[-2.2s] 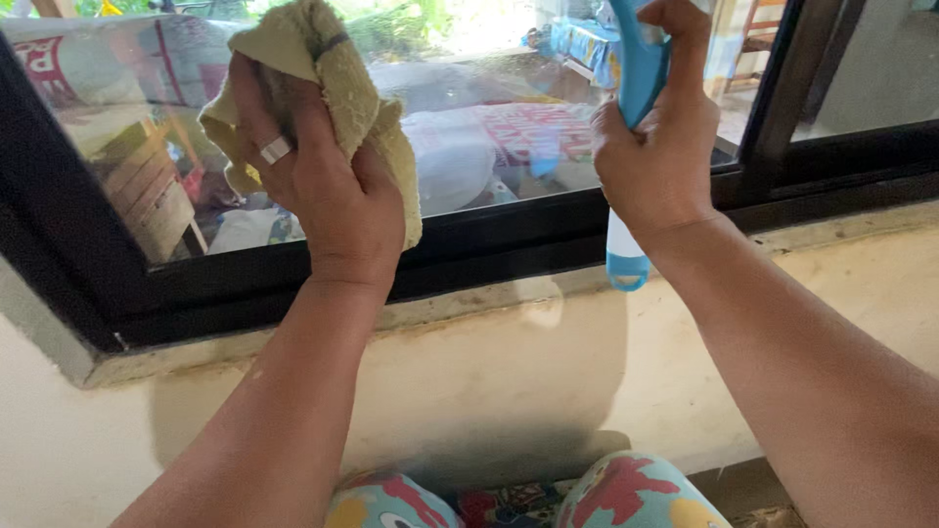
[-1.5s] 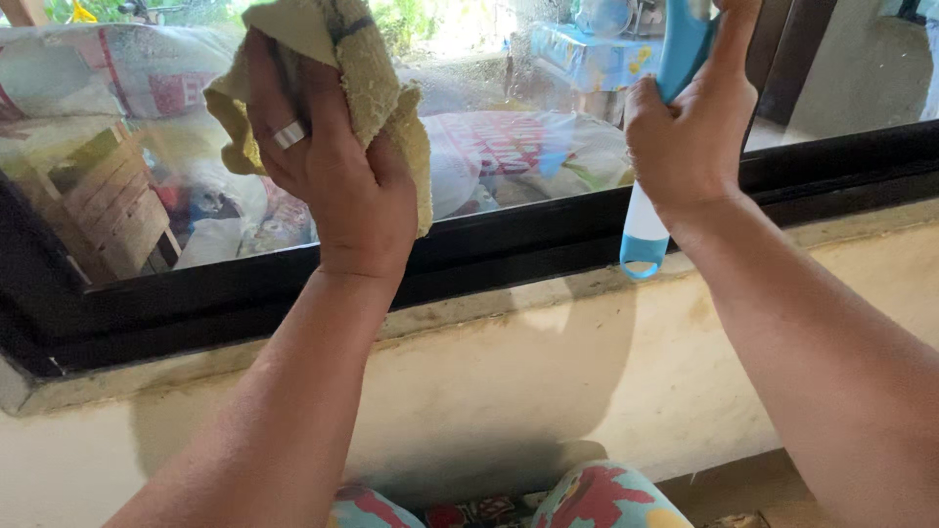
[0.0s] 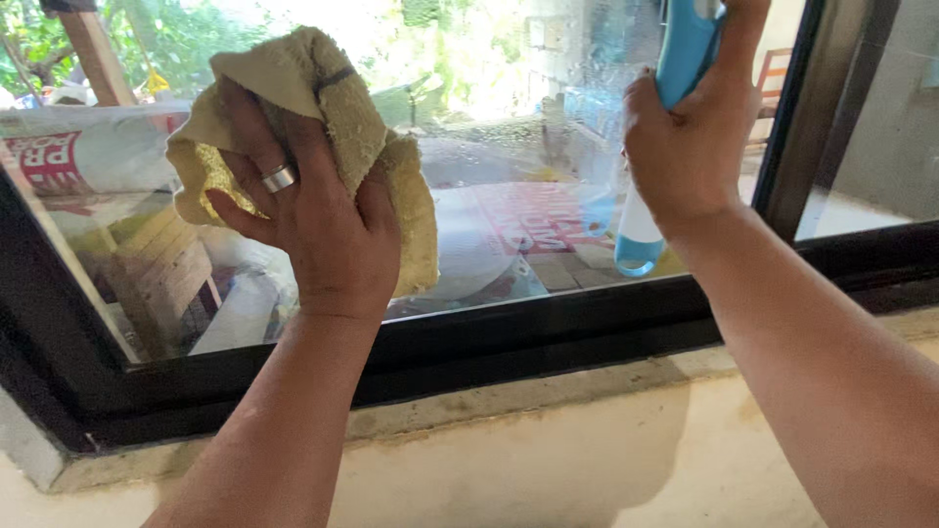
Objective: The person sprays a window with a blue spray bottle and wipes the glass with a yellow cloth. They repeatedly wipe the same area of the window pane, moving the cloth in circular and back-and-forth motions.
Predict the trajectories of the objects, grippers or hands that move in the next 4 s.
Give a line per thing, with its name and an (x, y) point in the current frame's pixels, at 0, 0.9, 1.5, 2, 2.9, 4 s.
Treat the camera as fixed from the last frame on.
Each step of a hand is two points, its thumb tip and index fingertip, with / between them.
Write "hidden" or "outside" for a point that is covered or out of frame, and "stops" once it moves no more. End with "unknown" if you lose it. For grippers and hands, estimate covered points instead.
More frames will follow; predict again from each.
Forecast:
yellow cloth: (311, 154) (277, 181) (506, 196) (557, 187) stops
blue and white spray squeegee: (678, 81) (565, 161) (824, 191) (904, 206) (874, 184) (870, 190)
left hand: (365, 164)/(284, 85) (359, 187)/(285, 118) (539, 237)/(562, 187) (579, 229)/(615, 180) (584, 227)/(617, 190) (590, 223)/(620, 188)
right hand: (661, 91)/outside (564, 145)/(608, 114) (786, 143)/(822, 154) (909, 168)/(938, 186) (903, 161)/(871, 179) (850, 186)/(865, 182)

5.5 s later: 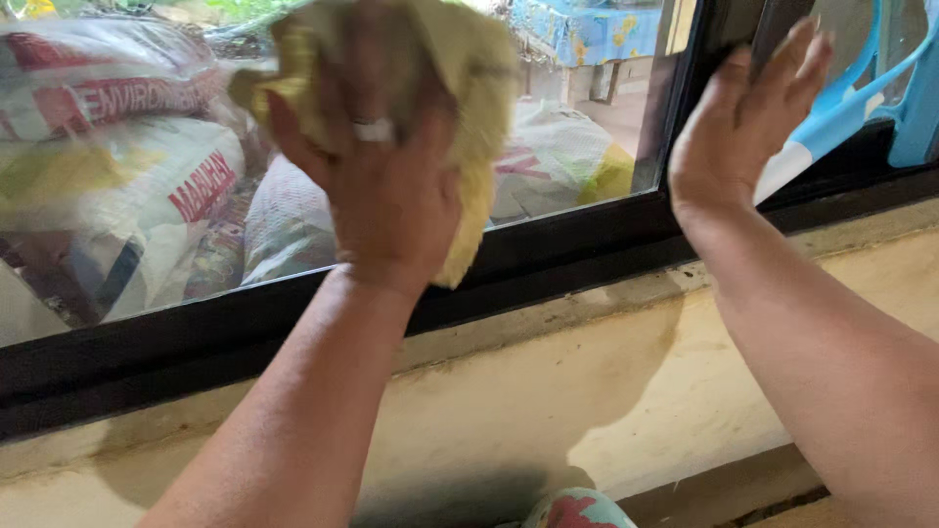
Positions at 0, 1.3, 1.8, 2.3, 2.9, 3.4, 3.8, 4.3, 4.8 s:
yellow cloth: (399, 103) outside outside outside (48, 205) outside outside (13, 151) (62, 143)
left hand: (447, 157)/(453, 85) (56, 141)/outside outside (88, 233)/outside (105, 261)/(94, 212) (77, 231)/(1, 159) (66, 193)/outside (116, 179)/(21, 101) (144, 147)/(7, 47)
right hand: (743, 54)/(812, 21) (249, 104)/outside (213, 107)/(240, 6) (239, 105)/outside (241, 112)/outside (244, 203)/(195, 98) (263, 211)/(194, 113) (285, 201)/(241, 99) (349, 200)/(301, 85)

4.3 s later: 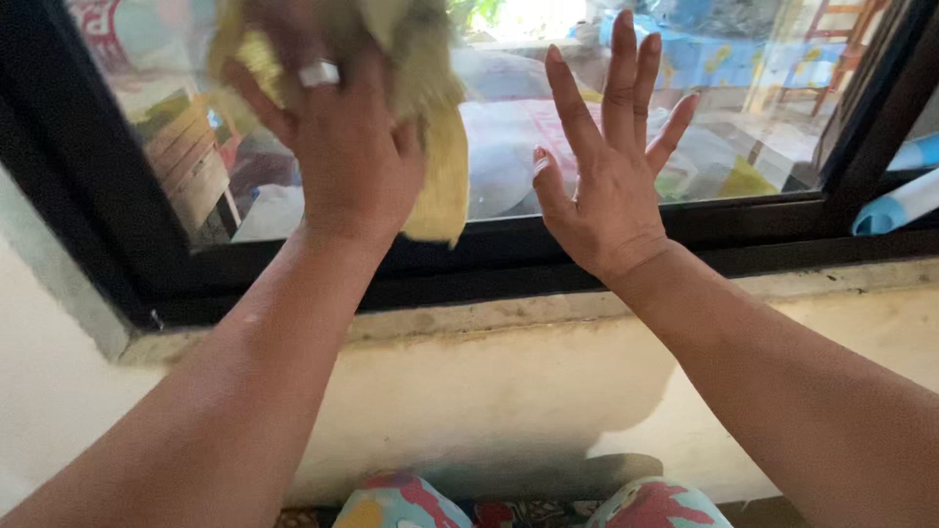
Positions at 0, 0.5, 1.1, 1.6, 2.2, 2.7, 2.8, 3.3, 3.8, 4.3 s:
yellow cloth: (359, 81) (394, 79) (465, 98) (493, 109) (530, 97) (557, 59) (563, 73) (598, 92) (666, 113) (733, 123)
left hand: (414, 116)/(382, 41) (443, 92)/outside (517, 146)/(485, 38) (506, 166)/(522, 79) (529, 143)/(538, 44) (535, 128)/(556, 17) (523, 144)/(565, 46) (558, 158)/(607, 49) (623, 155)/(689, 70) (680, 165)/(758, 85)
right hand: (541, 153)/(547, 57) (584, 161)/(594, 50) (593, 150)/(597, 63) (571, 122)/(605, 37) (542, 160)/(550, 47) (564, 123)/(582, 1) (567, 145)/(582, 23) (626, 155)/(625, 46) (695, 174)/(692, 70) (753, 171)/(761, 84)

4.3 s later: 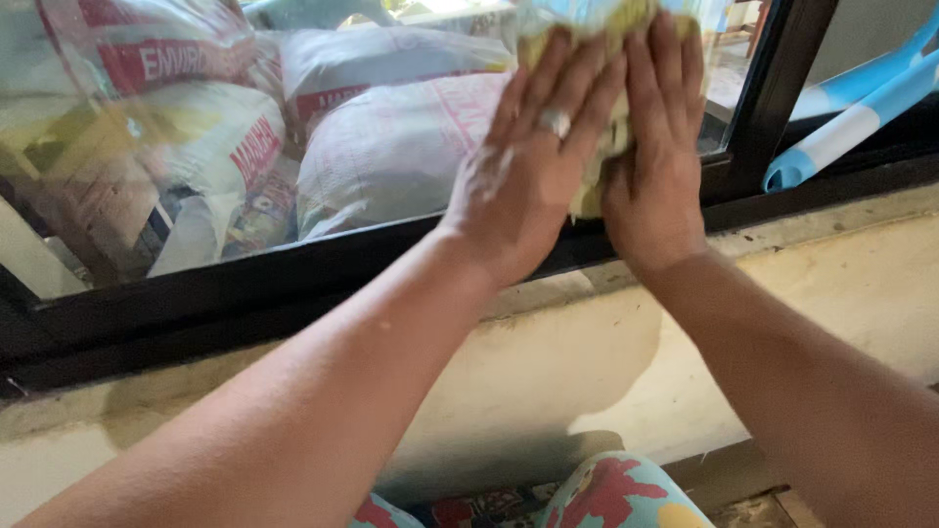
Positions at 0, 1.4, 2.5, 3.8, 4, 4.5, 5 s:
yellow cloth: (609, 88) (414, 109) (91, 204) (530, 145) (603, 121) (608, 104) (417, 112)
left hand: (563, 140)/(624, 43) (367, 181)/(396, 89) (101, 294)/(2, 194) (444, 217)/(439, 111) (448, 201)/(448, 99) (279, 180)/(227, 80) (190, 175)/(136, 96)
right hand: (641, 138)/(628, 42) (475, 159)/(420, 63) (187, 259)/(11, 184) (581, 182)/(522, 94) (642, 170)/(617, 70) (545, 130)/(643, 71) (348, 176)/(330, 101)

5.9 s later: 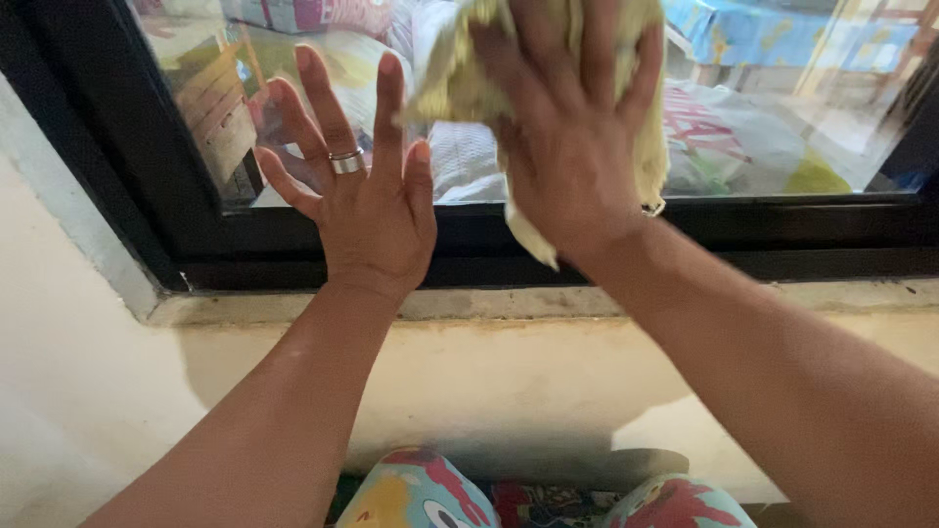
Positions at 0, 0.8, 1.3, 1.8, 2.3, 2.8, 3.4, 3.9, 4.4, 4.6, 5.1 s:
yellow cloth: (550, 88) (553, 86) (631, 79) (675, 91) (717, 104) (716, 95) (615, 65) (405, 74) (352, 106) (341, 87) (377, 118)
left hand: (415, 159)/(395, 75) (412, 157)/(387, 75) (404, 154)/(378, 61) (512, 155)/(534, 61) (584, 168)/(630, 66) (581, 182)/(624, 89) (560, 241)/(557, 123) (411, 88)/outside (377, 86)/outside (370, 89)/outside (422, 104)/(350, 16)
right hand: (509, 123)/(483, 34) (554, 110)/(501, 39) (635, 98)/(607, 30) (690, 111)/(673, 44) (717, 127)/(707, 56) (712, 113)/(752, 16) (586, 86)/(580, 22) (469, 67)/outside (473, 175)/(494, 72) (478, 190)/(485, 99) (477, 195)/(487, 105)

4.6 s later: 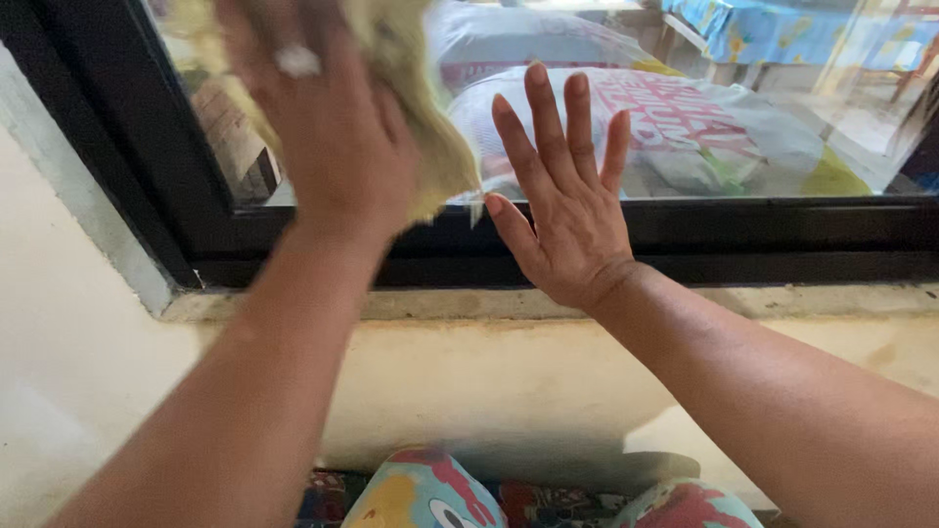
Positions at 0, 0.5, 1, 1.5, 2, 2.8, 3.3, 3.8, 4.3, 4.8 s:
yellow cloth: (359, 88) (394, 120) (368, 131) (353, 123) (334, 128) (374, 144) (380, 114) (344, 109) (317, 158) (324, 155)
left hand: (388, 91)/outside (440, 106)/(371, 17) (387, 125)/(338, 54) (373, 112)/(331, 45) (324, 139)/(286, 70) (452, 146)/(354, 61) (429, 115)/(401, 38) (387, 113)/(349, 24) (358, 176)/(324, 112) (359, 171)/(311, 108)

